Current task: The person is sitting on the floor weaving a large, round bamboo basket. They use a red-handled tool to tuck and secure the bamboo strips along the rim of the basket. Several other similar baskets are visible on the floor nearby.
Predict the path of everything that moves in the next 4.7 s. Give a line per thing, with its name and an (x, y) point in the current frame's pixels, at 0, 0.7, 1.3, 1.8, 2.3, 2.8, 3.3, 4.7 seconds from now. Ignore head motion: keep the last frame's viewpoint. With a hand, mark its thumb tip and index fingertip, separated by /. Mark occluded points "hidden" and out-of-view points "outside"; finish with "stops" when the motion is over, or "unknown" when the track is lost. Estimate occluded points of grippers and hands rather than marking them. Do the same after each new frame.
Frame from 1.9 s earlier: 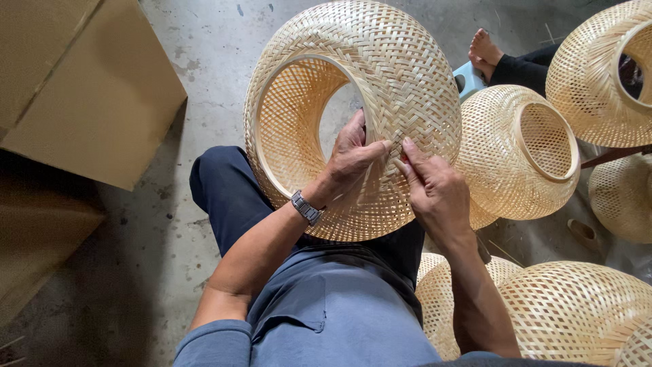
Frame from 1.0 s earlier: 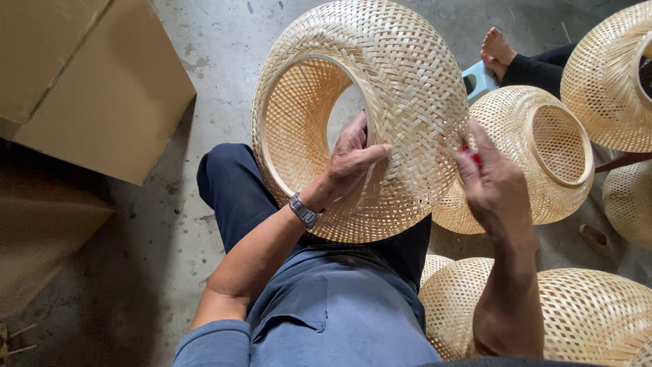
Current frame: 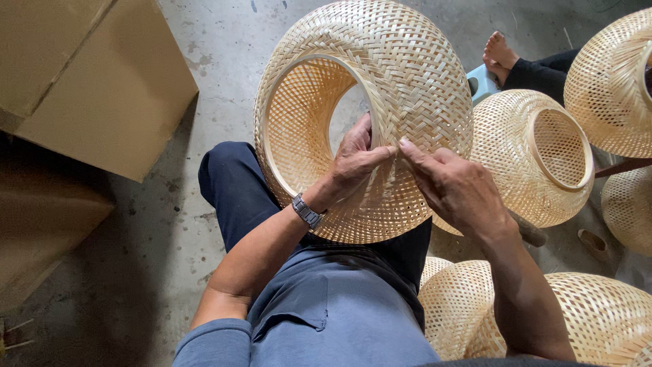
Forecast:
round woven bamboo basket: (364, 120) (368, 117) (379, 165) (382, 168) (380, 169) (383, 169) (381, 168) (372, 128)
weaving tool with red band and wooden handle: (481, 202) (483, 204) (484, 206) (499, 184) (499, 190) (498, 181) (497, 184) (474, 221)
left hand: (393, 147)/(396, 115) (400, 144)/(413, 104) (393, 178)/(410, 167) (393, 180)/(410, 178) (393, 179)/(407, 178) (394, 181)/(413, 178) (388, 177)/(404, 175) (401, 162)/(414, 130)
right hand: (411, 176)/(402, 145) (435, 160)/(415, 143) (429, 215)/(405, 176) (433, 215)/(397, 193) (439, 223)/(404, 198) (428, 219)/(395, 195) (422, 210)/(391, 192) (419, 194)/(439, 148)

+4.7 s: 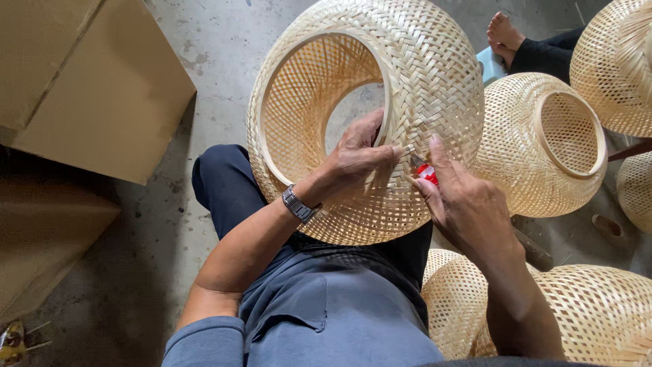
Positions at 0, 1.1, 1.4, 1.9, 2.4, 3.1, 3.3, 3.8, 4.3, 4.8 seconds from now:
round woven bamboo basket: (366, 118) (364, 118) (369, 128) (375, 147) (368, 132) (365, 123) (362, 116) (359, 106) (369, 115) (364, 148)
weaving tool with red band and wooden handle: (474, 211) (475, 199) (476, 195) (505, 203) (482, 216) (457, 193) (461, 192) (472, 190) (484, 188) (492, 178)
left hand: (396, 152)/(410, 118) (397, 151)/(410, 118) (384, 154)/(400, 119) (394, 168)/(411, 152) (395, 158)/(410, 134) (401, 156)/(413, 132) (406, 155)/(415, 131) (420, 145)/(414, 117) (412, 143)/(415, 116) (382, 161)/(371, 155)
right hand: (416, 185)/(436, 136) (436, 166)/(423, 146) (434, 190)/(424, 149) (416, 208)/(405, 163) (413, 187)/(410, 155) (427, 176)/(416, 154) (428, 173)/(417, 154) (436, 166)/(430, 147) (452, 176)/(446, 146) (429, 211)/(391, 175)

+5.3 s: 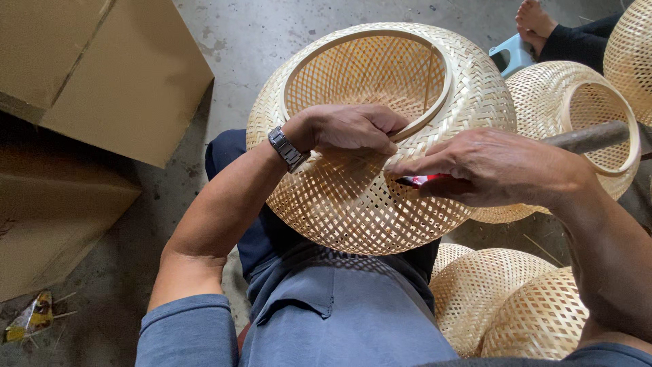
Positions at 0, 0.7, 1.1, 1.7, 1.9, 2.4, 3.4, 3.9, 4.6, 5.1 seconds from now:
round woven bamboo basket: (381, 138) (381, 140) (385, 143) (388, 112) (379, 102) (376, 102) (372, 108) (376, 105) stops
weaving tool with red band and wooden handle: (506, 159) (508, 174) (502, 175) (493, 176) (505, 189) (500, 195) (487, 181) (501, 188) (507, 198) (502, 199)
left hand: (395, 152)/(388, 154) (391, 149)/(383, 150) (391, 134)/(397, 136) (409, 124)/(420, 93) (414, 129)/(420, 93) (410, 127)/(416, 89) (416, 144)/(415, 115) (416, 158)/(417, 123) (413, 170)/(414, 131) (414, 171)/(412, 128)
right hand: (418, 199)/(383, 174) (423, 204)/(389, 180) (549, 70)/(554, 55) (465, 158)/(471, 123) (438, 164)/(447, 116) (427, 173)/(423, 137) (456, 165)/(467, 125) (437, 169)/(438, 125) (438, 172)/(445, 122) (432, 175)/(426, 140)

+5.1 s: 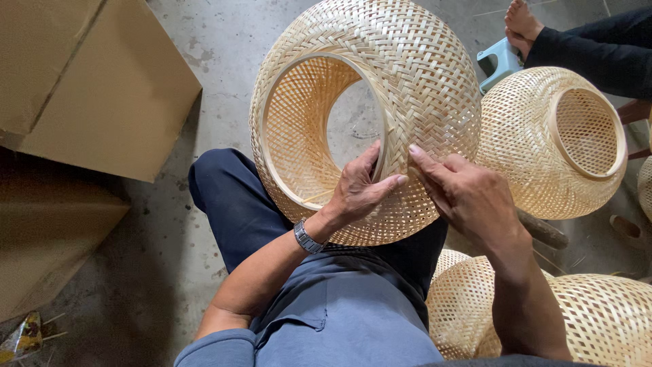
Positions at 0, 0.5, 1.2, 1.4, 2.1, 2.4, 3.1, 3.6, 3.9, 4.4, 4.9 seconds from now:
round woven bamboo basket: (366, 120) (368, 121) (367, 121) (375, 122) (373, 123) (377, 126) (366, 117) (353, 111) (359, 110) (368, 121) (366, 119)
weaving tool with red band and wooden handle: (489, 204) (490, 198) (485, 201) (504, 194) (496, 193) (522, 166) (488, 191) (484, 189) (487, 182) (495, 175) (498, 188)
left hand: (404, 180)/(400, 138) (400, 180)/(398, 141) (398, 179)/(390, 130) (396, 179)/(400, 138) (396, 184)/(400, 138) (398, 179)/(410, 161) (387, 82)/(402, 83) (397, 153)/(394, 148) (396, 183)/(399, 171) (391, 151)/(396, 153) (393, 134)/(400, 126)
right hand: (421, 183)/(413, 149) (436, 178)/(436, 136) (423, 174)/(417, 142) (441, 151)/(443, 117) (419, 159)/(408, 130) (526, 98)/(511, 124) (478, 145)/(465, 158) (459, 149)/(477, 126) (451, 146)/(485, 111) (444, 144)/(479, 103) (494, 123)/(502, 106)

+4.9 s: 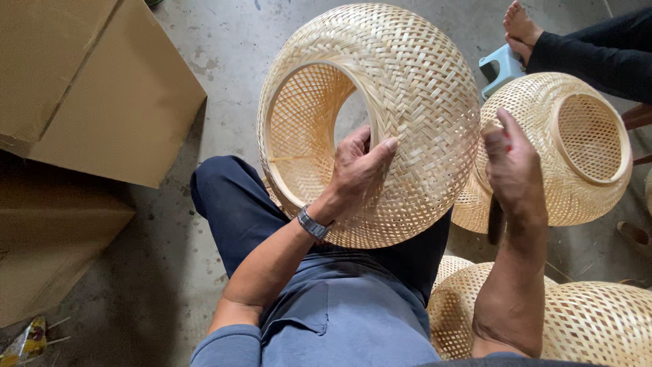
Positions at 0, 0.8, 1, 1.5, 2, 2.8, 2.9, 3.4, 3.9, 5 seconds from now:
weaving tool with red band and wooden handle: (497, 194) (434, 261) (438, 259) (483, 187) (479, 176) (484, 169) (482, 172) (484, 180) (495, 167) (485, 166)
left hand: (394, 140)/(400, 132) (389, 170)/(403, 141) (392, 175)/(404, 141) (398, 178)/(410, 145) (397, 180)/(409, 143) (397, 179)/(409, 144) (396, 180)/(408, 149) (400, 172)/(404, 163) stops
right hand: (493, 130)/(501, 113) (462, 222)/(452, 227) (472, 220)/(455, 227) (435, 176)/(438, 161) (430, 182)/(425, 165) (432, 180)/(422, 168) (430, 180)/(423, 167) (435, 180)/(431, 159) (438, 179)/(422, 163) (428, 177)/(418, 163)

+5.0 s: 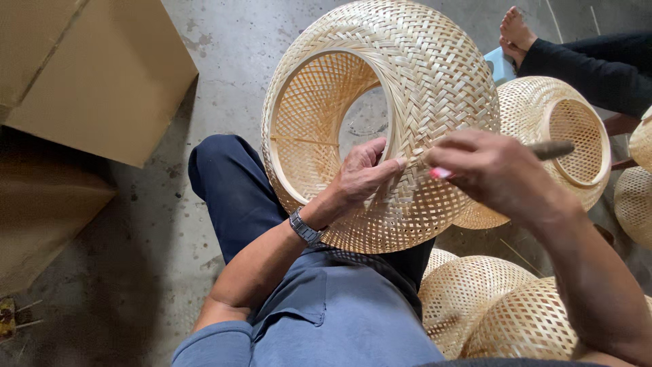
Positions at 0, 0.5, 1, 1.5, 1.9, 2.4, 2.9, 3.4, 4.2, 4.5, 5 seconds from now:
weaving tool with red band and wooden handle: (494, 163) (493, 157) (486, 162) (490, 161) (513, 134) (515, 156) (507, 162) (513, 147) (500, 162) (487, 163) (490, 151)
left hand: (404, 162)/(410, 158) (405, 161)/(415, 143) (405, 163)/(416, 146) (408, 163)/(418, 150) (400, 147)/(413, 149) (412, 155)/(410, 142) (413, 162)/(414, 168) (411, 163)/(413, 170) stops
right hand: (435, 171)/(425, 157) (443, 172)/(426, 149) (431, 173)/(417, 151) (429, 169)/(423, 154) (467, 142)/(463, 126) (474, 152)/(472, 130) (446, 162)/(441, 147) (456, 167)/(430, 147) (446, 166)/(437, 150) (438, 176)/(425, 154) (436, 171)/(426, 156)

